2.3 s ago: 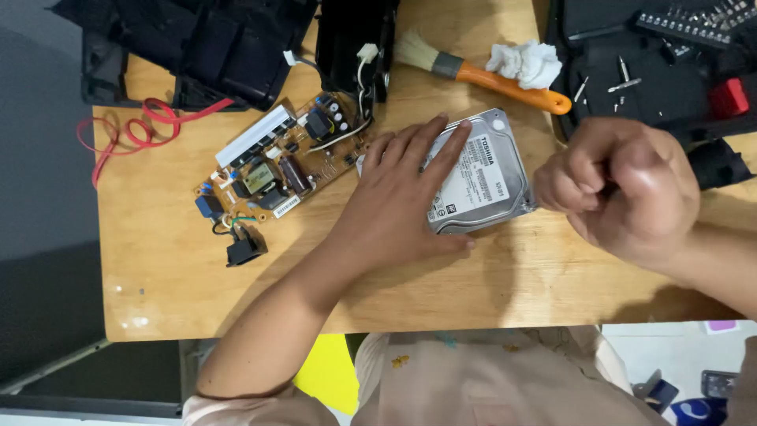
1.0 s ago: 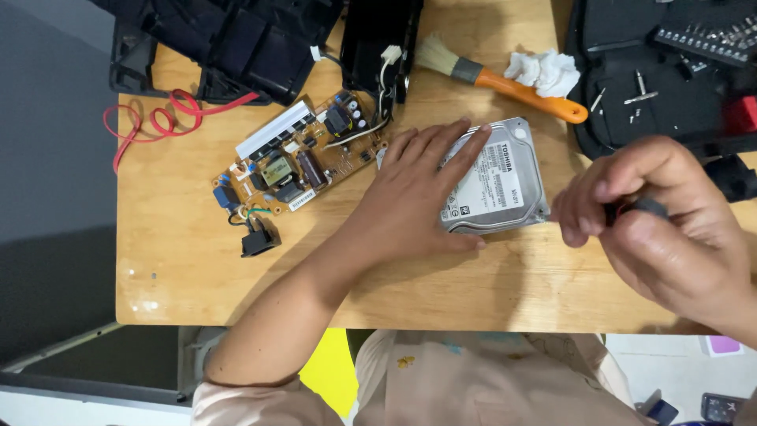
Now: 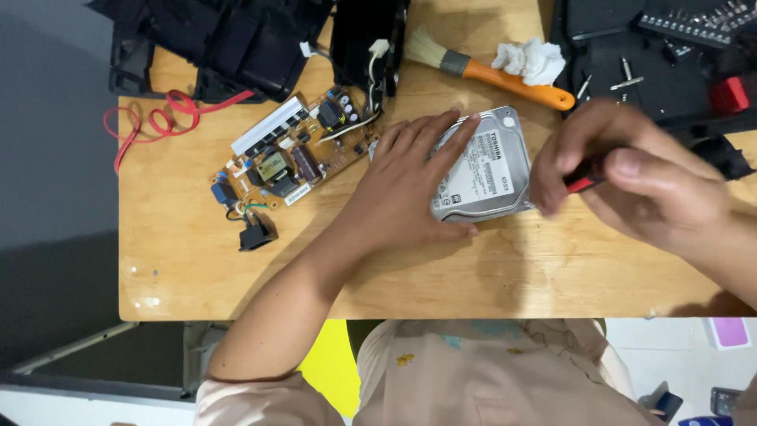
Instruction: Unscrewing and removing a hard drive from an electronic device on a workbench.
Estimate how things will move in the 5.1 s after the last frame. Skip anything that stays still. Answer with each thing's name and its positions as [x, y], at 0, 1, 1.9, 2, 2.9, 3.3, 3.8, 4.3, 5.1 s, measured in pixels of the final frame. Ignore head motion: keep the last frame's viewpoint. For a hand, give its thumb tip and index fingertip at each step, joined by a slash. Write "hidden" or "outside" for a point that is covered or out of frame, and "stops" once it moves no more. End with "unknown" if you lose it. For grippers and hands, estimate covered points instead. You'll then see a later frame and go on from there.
red and black screwdriver: [580, 181] [581, 154] [610, 174] [622, 179] [584, 199] [579, 191] [567, 205] [553, 186] [602, 211]
left hand: [474, 234]/[476, 118] [469, 234]/[474, 116] [475, 234]/[473, 116] [475, 232]/[475, 116] [546, 216]/[526, 215] [481, 239]/[488, 124] [478, 233]/[486, 127] stops
right hand: [614, 166]/[571, 168] [597, 150]/[606, 181] [671, 123]/[614, 195] [699, 141]/[618, 200] [592, 260]/[623, 240] [575, 179]/[606, 216] [627, 190]/[614, 214] [544, 241]/[570, 209] [609, 198]/[589, 201]

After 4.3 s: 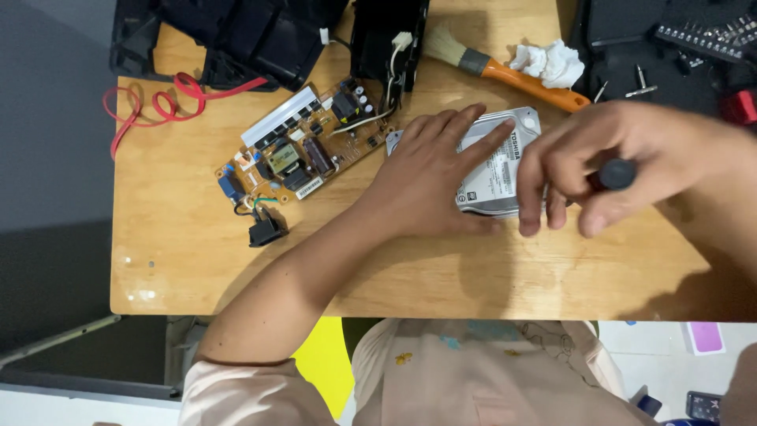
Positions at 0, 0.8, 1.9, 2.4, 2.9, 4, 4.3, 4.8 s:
silver Toshiba hard drive: [470, 166] [474, 163] [470, 165] [471, 165] [472, 167] [471, 177] [474, 178] [499, 183]
red and black screwdriver: [595, 181] [639, 209] [605, 185] [633, 194] [609, 186] [595, 211] [612, 219] [631, 235]
left hand: [498, 232]/[511, 125] [497, 230]/[511, 120] [497, 232]/[510, 121] [494, 232]/[507, 123] [497, 235]/[510, 123] [468, 254]/[479, 125] [475, 245]/[476, 127] [493, 214]/[516, 154]
right hand: [587, 235]/[608, 205] [650, 195]/[624, 199] [602, 203]/[626, 221] [621, 161]/[642, 211] [640, 174]/[593, 198] [634, 206]/[633, 230] [640, 214]/[642, 223] [656, 238]/[665, 247]

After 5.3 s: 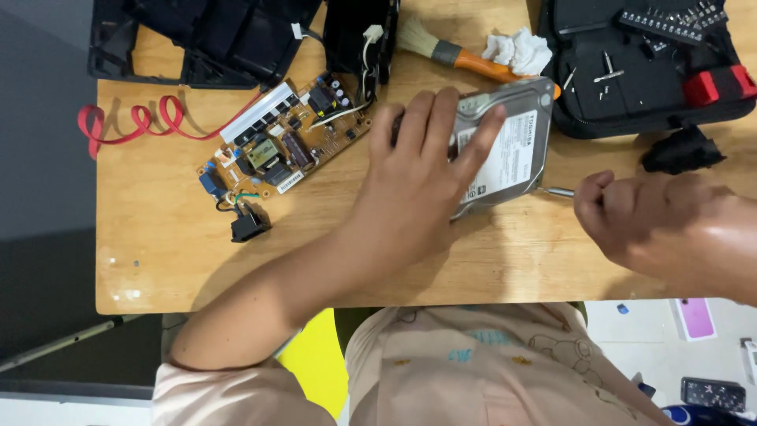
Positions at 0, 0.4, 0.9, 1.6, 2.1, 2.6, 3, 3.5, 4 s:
silver Toshiba hard drive: [475, 154] [454, 153] [463, 149] [464, 149] [462, 146] [463, 146] [465, 146] stops
red and black screwdriver: [609, 201] [569, 172] [625, 135] [588, 128] [622, 156] [608, 95] [619, 147] [614, 152] [615, 154]
left hand: [485, 215]/[497, 110] [453, 221]/[446, 108] [464, 218]/[455, 105] [461, 218]/[453, 107] [463, 214]/[451, 103] [457, 213]/[457, 101] [462, 214]/[458, 101] stops
right hand: [634, 193]/[623, 183] [580, 178]/[547, 160] [639, 121]/[627, 149] [586, 121]/[550, 117] [611, 165]/[587, 153] [604, 92]/[624, 134] [630, 143]/[611, 103] [619, 146]/[592, 193] [587, 170]/[571, 189]

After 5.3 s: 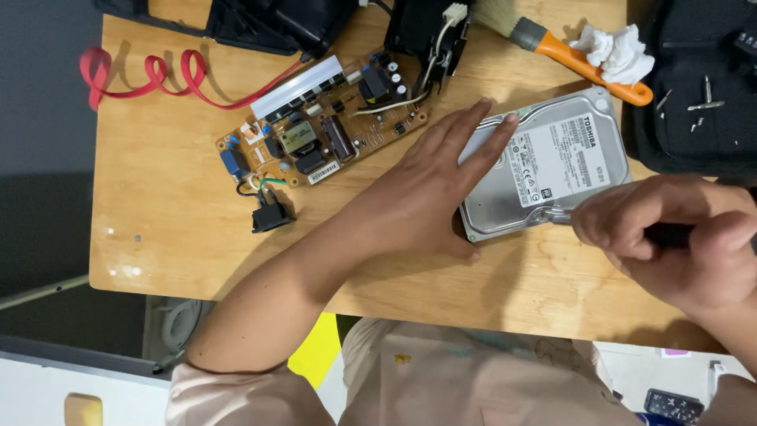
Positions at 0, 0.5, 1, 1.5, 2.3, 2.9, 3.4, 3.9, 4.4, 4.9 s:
red and black screwdriver: [660, 233] [636, 225] [629, 220] [616, 223] [646, 231] [646, 217] [632, 217] [634, 221] [666, 227] [624, 198]
left hand: [474, 261]/[512, 119] [491, 259]/[509, 116] [497, 250]/[506, 117] [497, 249]/[513, 115] [499, 247]/[511, 117] [495, 247]/[511, 116] [494, 248]/[511, 116] [492, 246]/[512, 116] [499, 249]/[509, 118] [491, 249]/[509, 117]
right hand: [731, 224]/[621, 253] [687, 249]/[656, 221] [680, 229]/[641, 256] [595, 259]/[625, 250] [651, 235]/[638, 277] [657, 225]/[654, 256] [609, 244]/[638, 259] [634, 234]/[642, 256] [734, 204]/[643, 260] [659, 181]/[623, 232]

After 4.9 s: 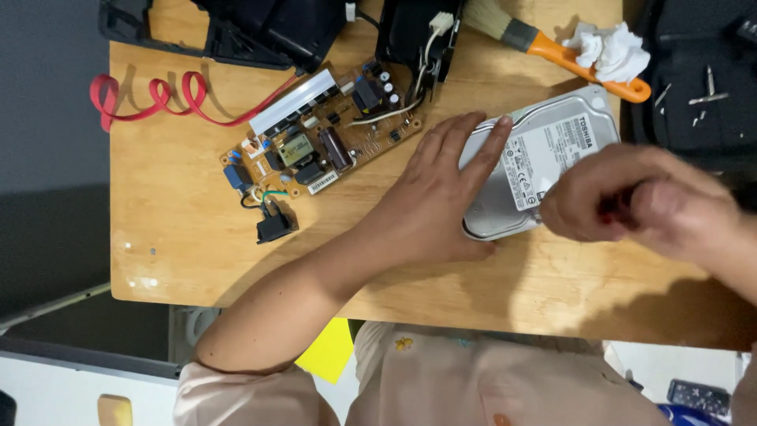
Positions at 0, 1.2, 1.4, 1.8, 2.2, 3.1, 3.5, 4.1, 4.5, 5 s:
red and black screwdriver: [615, 208] [610, 219] [601, 223] [607, 221] [612, 213] [618, 235] [620, 229] [623, 228] [625, 236] [630, 245]
left hand: [495, 251]/[505, 121] [612, 239]/[611, 206] [593, 248]/[615, 226] [611, 261]/[594, 214] [595, 246]/[600, 217] [602, 260]/[589, 236] [593, 246]/[625, 219] [596, 250]/[592, 224] [602, 258]/[606, 229] [606, 267]/[615, 234]
right hand: [642, 198]/[619, 238] [602, 241]/[626, 188] [617, 237]/[632, 196] [604, 232]/[622, 197] [610, 237]/[629, 170] [605, 249]/[630, 199] [613, 246]/[628, 191] [603, 254]/[610, 181] [613, 254]/[614, 185] [622, 257]/[624, 194]

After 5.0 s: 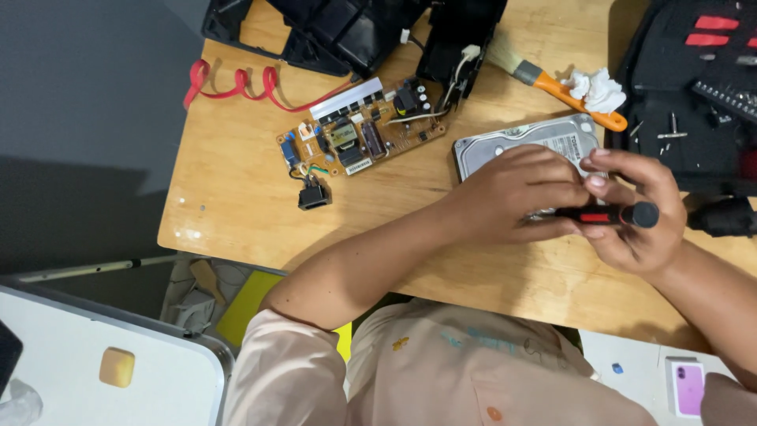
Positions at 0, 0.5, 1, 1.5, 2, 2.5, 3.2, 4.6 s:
red and black screwdriver: [600, 215] [604, 204] [606, 209] [589, 209] [600, 202] [605, 197] [589, 200] [592, 192]
left hand: [580, 227]/[587, 202] [568, 206]/[586, 188] [580, 218]/[586, 205] [571, 216]/[587, 202] [585, 219]/[609, 190] [587, 221]/[594, 192] [561, 212]/[590, 189] [563, 208]/[572, 186]
right hand: [595, 231]/[597, 180] [600, 222]/[595, 170] [601, 240]/[587, 166] [599, 222]/[579, 163] [594, 215]/[597, 176] [584, 215]/[591, 159] [615, 225]/[610, 190] [580, 219]/[611, 153]

